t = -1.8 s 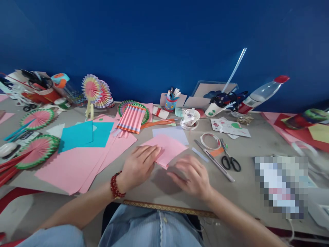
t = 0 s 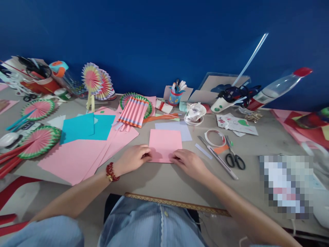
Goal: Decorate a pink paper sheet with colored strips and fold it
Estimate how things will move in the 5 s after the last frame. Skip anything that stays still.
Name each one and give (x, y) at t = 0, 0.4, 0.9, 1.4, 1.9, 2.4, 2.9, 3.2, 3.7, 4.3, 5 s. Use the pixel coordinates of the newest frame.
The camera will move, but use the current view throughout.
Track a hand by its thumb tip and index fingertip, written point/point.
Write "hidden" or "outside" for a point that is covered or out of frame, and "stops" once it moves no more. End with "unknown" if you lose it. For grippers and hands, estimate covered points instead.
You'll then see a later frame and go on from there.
left hand: (153, 156)/(151, 160) (151, 157)/(150, 158) (151, 157)/(150, 158) (151, 159)/(150, 159) (149, 162)/(150, 157) (147, 175)/(151, 162) (147, 175)/(151, 162) (143, 169)/(147, 157) (141, 169)/(150, 159) (145, 171)/(152, 160) (145, 170)/(151, 160)
right hand: (172, 159)/(171, 161) (172, 159)/(173, 161) (172, 158)/(173, 161) (173, 159)/(172, 161) (156, 157)/(158, 158) (155, 157)/(158, 158) (153, 158)/(158, 158) (153, 158)/(157, 158) (154, 157)/(158, 158) (169, 161)/(172, 160) (177, 159)/(180, 162)

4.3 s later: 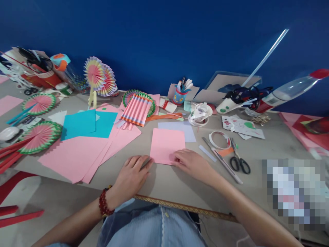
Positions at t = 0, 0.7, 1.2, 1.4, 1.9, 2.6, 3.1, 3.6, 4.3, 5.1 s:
pink paper sheet with orange and lavender strips: (168, 146) (169, 146) (169, 146) (169, 147) (169, 147) (169, 146) (169, 146) (169, 146) (170, 147) (191, 141)
left hand: (147, 171)/(155, 161) (147, 170)/(154, 160) (147, 170)/(154, 161) (147, 171)/(154, 161) (146, 171)/(153, 160) (168, 193)/(173, 164) (169, 204)/(175, 162) (155, 198)/(160, 162) (154, 193)/(160, 163) (176, 165)/(184, 155)
right hand: (172, 162)/(175, 161) (181, 160)/(183, 163) (180, 161)/(181, 163) (180, 162)/(181, 162) (182, 162)/(184, 162) (185, 163)/(183, 162) (186, 171)/(177, 165) (200, 175)/(184, 165) (187, 170)/(183, 160) (180, 169)/(175, 166)

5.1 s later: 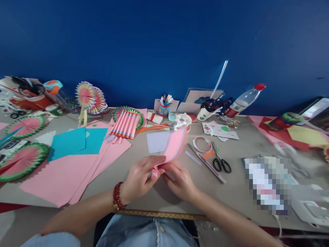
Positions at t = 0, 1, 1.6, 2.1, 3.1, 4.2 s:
pink paper sheet with orange and lavender strips: (172, 148) (160, 154) (157, 158) stops
left hand: (160, 171)/(168, 161) (146, 165)/(150, 163) (146, 173)/(145, 175) (144, 173)/(143, 175) (145, 168)/(142, 171) (145, 169)/(141, 173)
right hand: (165, 174)/(160, 172) (176, 169)/(171, 169) (168, 174)/(166, 175) (170, 177)/(170, 176) (169, 170)/(169, 173) (168, 171)/(169, 173)

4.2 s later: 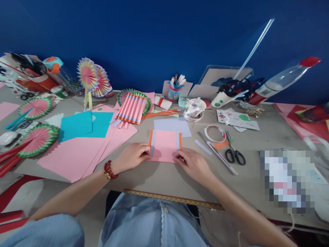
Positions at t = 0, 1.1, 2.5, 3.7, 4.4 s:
left hand: (151, 155)/(147, 159) (152, 155)/(148, 158) (152, 155)/(148, 159) (152, 156)/(148, 158) (146, 158)/(163, 158)
right hand: (176, 158)/(177, 160) (180, 159)/(182, 162) (180, 159)/(183, 162) (179, 160)/(182, 162) (183, 161)/(170, 161)

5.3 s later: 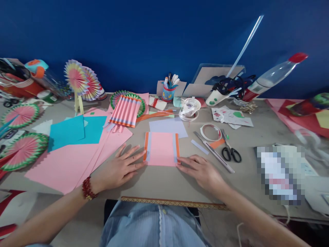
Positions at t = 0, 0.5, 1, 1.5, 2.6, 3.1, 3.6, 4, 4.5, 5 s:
left hand: (134, 170)/(148, 163) (134, 169)/(147, 164) (133, 169)/(146, 162) (134, 169)/(146, 163) (153, 158)/(165, 148) (153, 156)/(158, 152) (146, 165)/(147, 166) (147, 162)/(148, 164) (149, 157)/(147, 160) (149, 156)/(146, 160)
right hand: (193, 168)/(177, 167) (194, 170)/(177, 164) (195, 172)/(178, 164) (189, 173)/(179, 163) (164, 171)/(166, 165) (183, 163)/(175, 162) (183, 167)/(177, 167) (180, 165)/(177, 165) (176, 159)/(176, 161) (174, 157)/(176, 160)

